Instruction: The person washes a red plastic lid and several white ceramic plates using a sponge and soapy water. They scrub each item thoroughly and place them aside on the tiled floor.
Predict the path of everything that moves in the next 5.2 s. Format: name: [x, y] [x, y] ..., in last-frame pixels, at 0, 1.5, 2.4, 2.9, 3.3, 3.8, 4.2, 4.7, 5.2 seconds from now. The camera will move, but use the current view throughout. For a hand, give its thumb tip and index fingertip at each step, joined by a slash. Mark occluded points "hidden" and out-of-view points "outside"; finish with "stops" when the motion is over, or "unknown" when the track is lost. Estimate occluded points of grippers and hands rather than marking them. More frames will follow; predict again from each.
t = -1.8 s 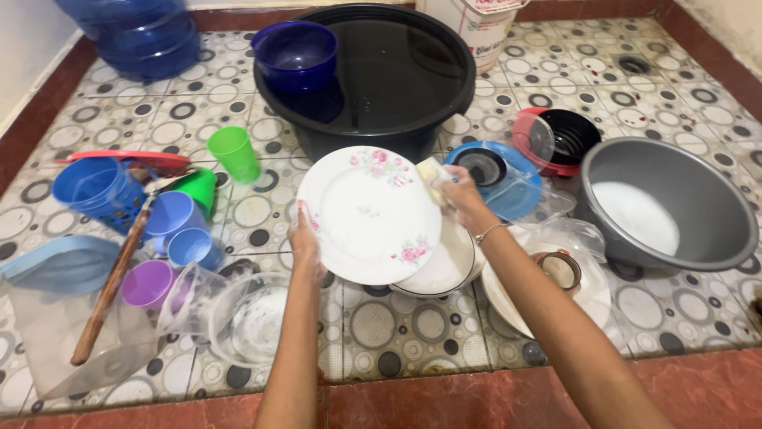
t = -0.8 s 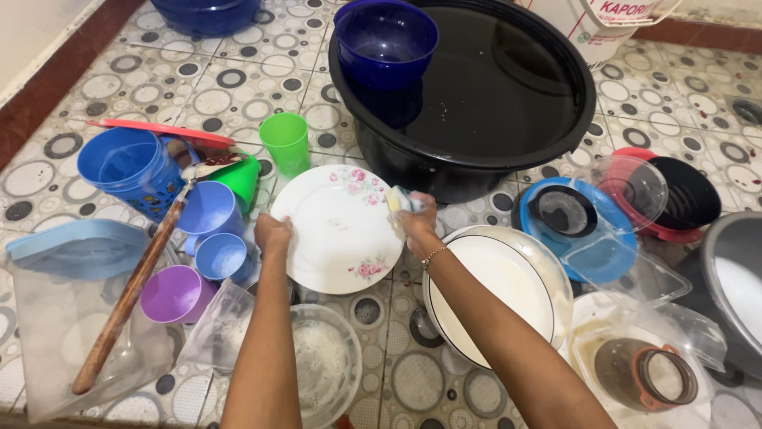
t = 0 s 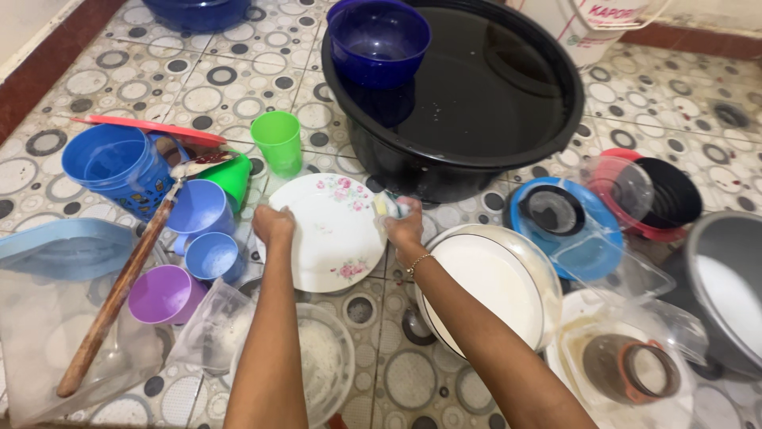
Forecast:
green and yellow sponge: [387, 207] [480, 249] [470, 322] [522, 287] [500, 249] [458, 257] [450, 286] [486, 334] [516, 284]
left hand: [289, 209]/[274, 214] [424, 272]/[416, 265] [425, 276]/[414, 272] [425, 278]/[412, 264] [428, 279]/[417, 267] [429, 277]/[421, 274] [428, 270]/[413, 265] [429, 282]/[416, 264] [428, 280]/[419, 266]
right hand: [381, 220]/[400, 203] [476, 263]/[484, 250] [484, 344]/[477, 327] [536, 304]/[529, 291] [496, 269]/[504, 255] [462, 276]/[464, 263] [454, 307]/[457, 291] [502, 360]/[490, 334] [529, 300]/[525, 286]

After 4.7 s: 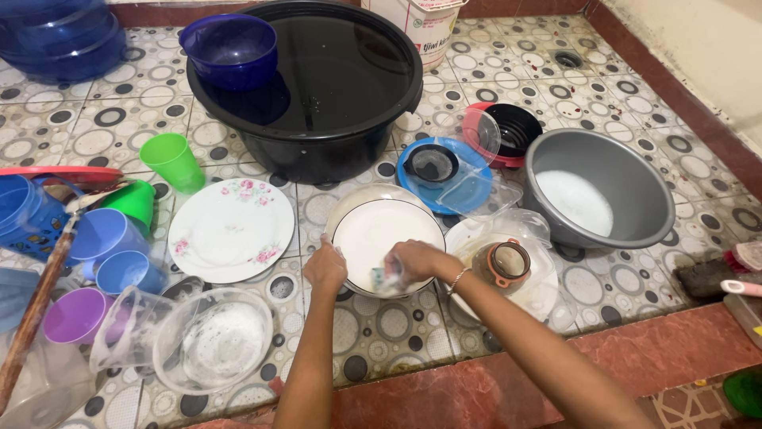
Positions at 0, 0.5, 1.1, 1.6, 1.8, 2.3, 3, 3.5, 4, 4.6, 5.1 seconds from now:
green and yellow sponge: [386, 275] [407, 229] [356, 231] [350, 231] [360, 212] [410, 217] [351, 257] [365, 210] [400, 209] [392, 273] [351, 238]
right hand: [402, 292]/[390, 274] [421, 239]/[415, 228] [366, 245]/[362, 232] [355, 245]/[357, 232] [366, 230]/[366, 214] [418, 233]/[416, 221] [360, 269]/[362, 257] [375, 224]/[371, 213] [414, 222]/[408, 214] [408, 284]/[403, 270] [356, 250]/[363, 240]

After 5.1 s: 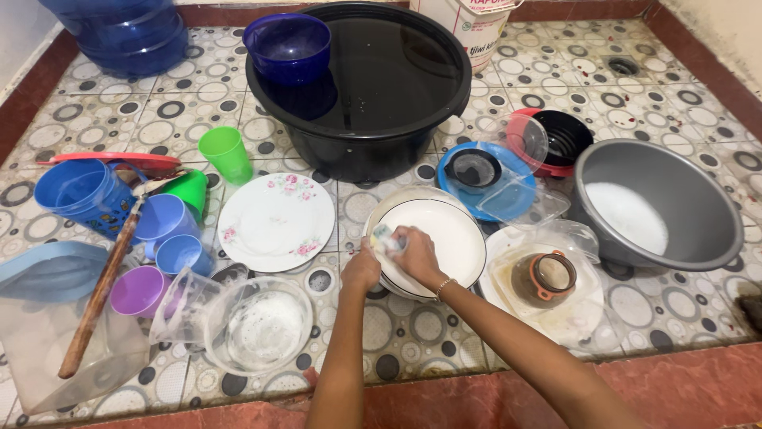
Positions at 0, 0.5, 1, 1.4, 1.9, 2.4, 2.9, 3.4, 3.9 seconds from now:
green and yellow sponge: [385, 240] [411, 207] [455, 234] [404, 271] [398, 214] [438, 217] [431, 275] [417, 225] [419, 260]
right hand: [388, 252]/[396, 242] [407, 221]/[418, 206] [466, 245]/[464, 234] [412, 283]/[418, 271] [400, 225]/[408, 215] [448, 229]/[448, 218] [442, 292]/[441, 274] [425, 239]/[424, 226] [428, 277]/[428, 261]

